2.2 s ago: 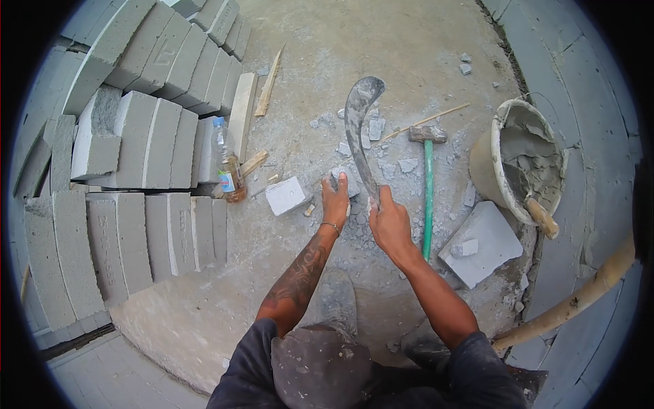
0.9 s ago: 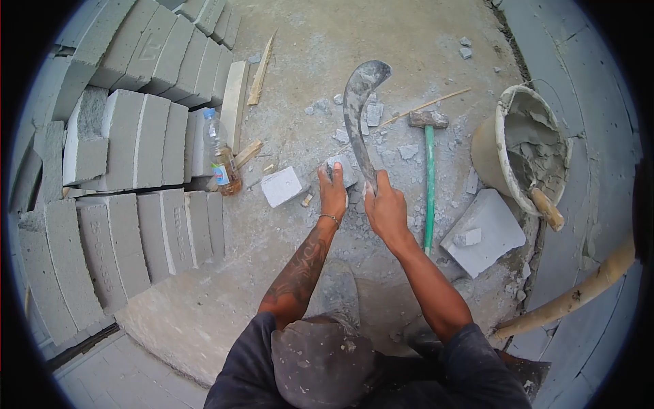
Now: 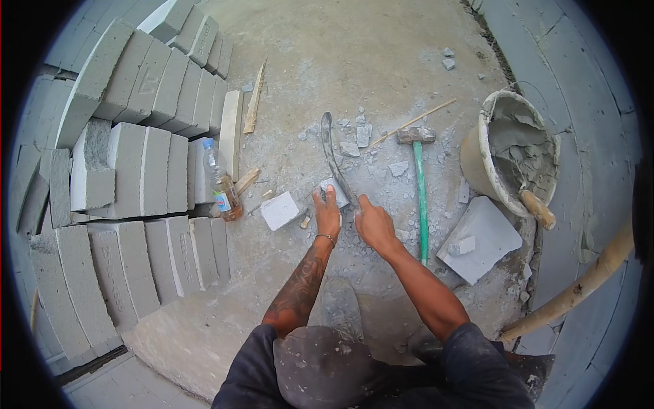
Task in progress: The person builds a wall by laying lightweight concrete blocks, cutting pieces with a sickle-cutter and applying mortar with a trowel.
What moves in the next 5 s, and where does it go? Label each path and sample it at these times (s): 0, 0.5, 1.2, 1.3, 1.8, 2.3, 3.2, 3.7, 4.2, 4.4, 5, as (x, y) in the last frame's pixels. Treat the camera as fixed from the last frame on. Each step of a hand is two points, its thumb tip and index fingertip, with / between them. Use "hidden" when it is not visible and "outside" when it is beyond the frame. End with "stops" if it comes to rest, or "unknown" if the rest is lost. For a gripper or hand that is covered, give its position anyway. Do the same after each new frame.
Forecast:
curved sickle cutter: (336, 174) (342, 169) (344, 176) (350, 176) (397, 188) stops

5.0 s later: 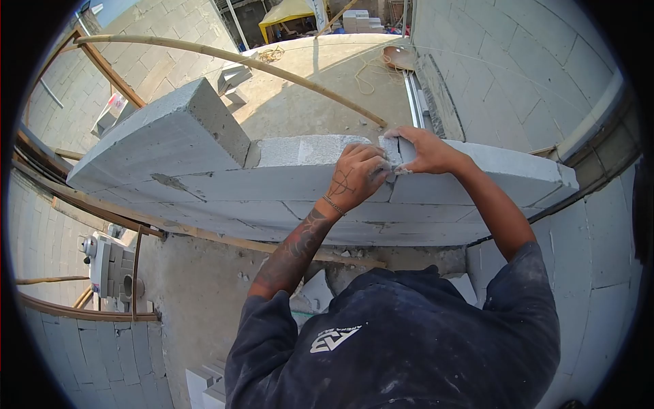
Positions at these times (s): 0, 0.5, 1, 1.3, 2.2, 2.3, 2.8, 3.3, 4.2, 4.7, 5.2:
curved sickle cutter: (284, 333) (284, 333) (284, 333) (286, 334) (277, 344) (272, 345) (272, 342) (276, 343) (281, 336) stops
small wedge-shaped concrete block piece: (391, 154) (340, 205) (294, 350) (281, 344) (279, 346) (279, 345) (279, 346) (280, 346) (278, 348) (275, 322) (273, 325)
left hand: (387, 174)/(384, 163) (353, 233)/(321, 196) (300, 348)/(288, 355) (288, 345)/(277, 349) (284, 346)/(276, 351) (286, 345)/(279, 350) (287, 345)/(278, 351) (287, 345)/(279, 350) (281, 346)/(273, 352) (273, 327)/(271, 317) (271, 331)/(267, 323)
right hand: (400, 174)/(389, 135) (361, 223)/(333, 184) (319, 324)/(310, 316) (307, 330)/(298, 324) (287, 339)/(283, 337) (284, 341)/(280, 339) (284, 340)/(281, 337) (287, 338)/(283, 335) (291, 333)/(288, 328) (300, 278)/(299, 275) (290, 283)/(291, 279)

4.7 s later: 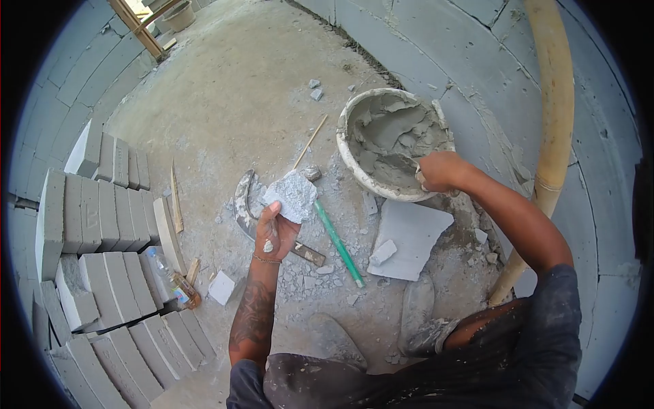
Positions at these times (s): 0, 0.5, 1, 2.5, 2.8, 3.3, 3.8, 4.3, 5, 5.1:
small wedge-shaped concrete block piece: (290, 196) (279, 197) (275, 286) hidden (587, 140) (534, 126) hidden hidden (553, 111) (530, 71)
wooden-handled trowel: (416, 167) (411, 158) (464, 167) hidden hidden hidden hidden hidden hidden hidden
left hand: (275, 202)/(292, 178) (261, 204)/(271, 178) (240, 288)/(271, 252) unknown
right hand: (432, 184)/(433, 178) (426, 167)/(431, 164) (504, 212)/(486, 198) unknown

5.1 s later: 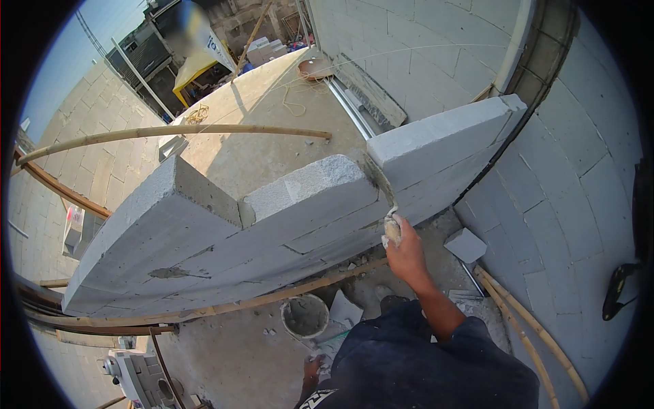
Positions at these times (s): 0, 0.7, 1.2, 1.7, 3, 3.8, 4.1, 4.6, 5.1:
small wedge-shaped concrete block piece: (319, 359) (316, 348) (330, 343) (290, 381) (394, 391) (387, 388) (384, 391) (337, 389) (315, 373)
wooden-handled trowel: (390, 202) (390, 212) (395, 245) (320, 354) (343, 305) (323, 313) (320, 310) (355, 290) (406, 232)
left hand: (322, 355)/(313, 353) (324, 346)/(315, 344) (325, 346)/(324, 337) (286, 392)/(282, 370) (390, 396)/(393, 391) (384, 395)/(386, 389) (381, 397)/(383, 392) (330, 390)/(331, 387) (312, 370)/(311, 366)
right hand: (387, 238)/(397, 212) (396, 258)/(397, 233) (393, 293)/(393, 268) (346, 379)/(337, 365) (356, 304)/(350, 302) (332, 310)/(329, 307) (333, 315)/(327, 308) (359, 320)/(358, 308) (399, 264)/(403, 250)

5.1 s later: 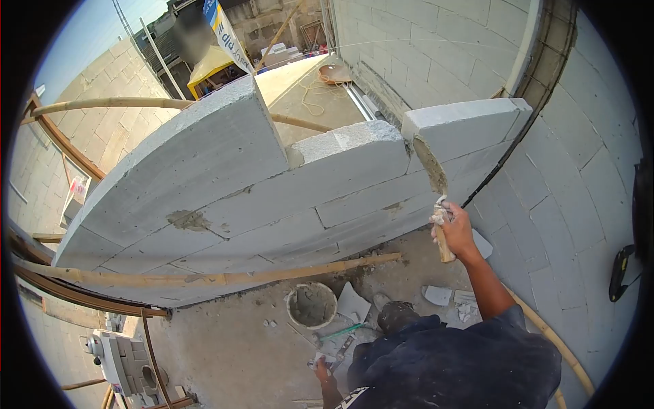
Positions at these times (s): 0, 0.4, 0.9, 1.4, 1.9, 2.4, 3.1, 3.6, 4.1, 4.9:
small wedge-shaped concrete block piece: (323, 361) (328, 368) (336, 362) (332, 359) (340, 362) (334, 360) (332, 365) (314, 357) (360, 298) (355, 330)
wooden-handled trowel: (439, 188) (424, 169) (437, 187) (422, 164) (427, 156) (428, 168) (449, 184) (444, 176) (428, 149) (437, 186)
left hand: (321, 357)/(319, 354) (327, 365)/(327, 363) (337, 358)/(335, 357) (333, 355)/(332, 354) (342, 359)/(338, 358) (335, 356)/(333, 356) (335, 362)/(333, 361) (325, 359)/(315, 354) (364, 291)/(353, 295) (361, 323)/(353, 326)
right hand: (434, 217)/(435, 208) (419, 188)/(418, 186) (430, 214)/(431, 208) (417, 183)/(418, 179) (424, 177)/(423, 172) (423, 194)/(424, 186) (442, 213)/(444, 200) (464, 201)/(460, 177) (450, 173)/(441, 153) (445, 210)/(431, 203)

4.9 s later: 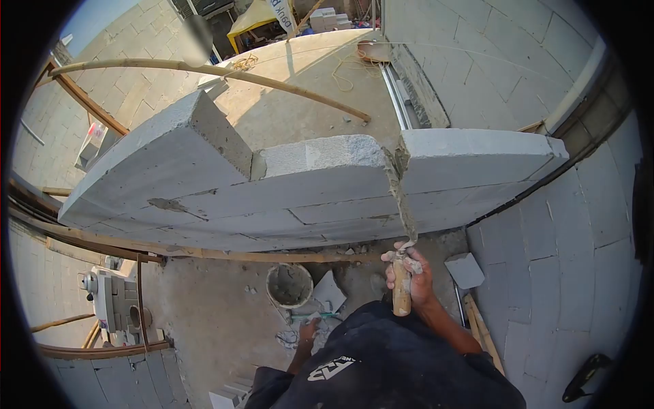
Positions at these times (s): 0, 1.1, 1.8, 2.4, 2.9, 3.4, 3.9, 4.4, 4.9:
small wedge-shaped concrete block piece: (312, 323) (292, 354) (272, 279) (371, 129) (371, 125) (383, 122) (393, 130) (395, 135) (394, 144)
wooden-handled trowel: (409, 229) (309, 298) (378, 277) hidden hidden hidden (471, 231) hidden hidden
left hand: (318, 319)/(313, 318) (292, 354)/(288, 350) (276, 301)/(256, 251) (374, 148)/(359, 105) (377, 139)/(357, 101) (390, 135)/(368, 98) (398, 151)/(383, 108) (398, 162)/(381, 118) (394, 170)/(380, 127)
right hand: (406, 260)/(396, 245) (320, 310)/(317, 304) (376, 282)/(373, 272) (436, 283)/(442, 278) (443, 263)/(447, 255) (442, 273)/(445, 261) (469, 237)/(468, 239) (406, 143)/(395, 115) (407, 156)/(393, 125)

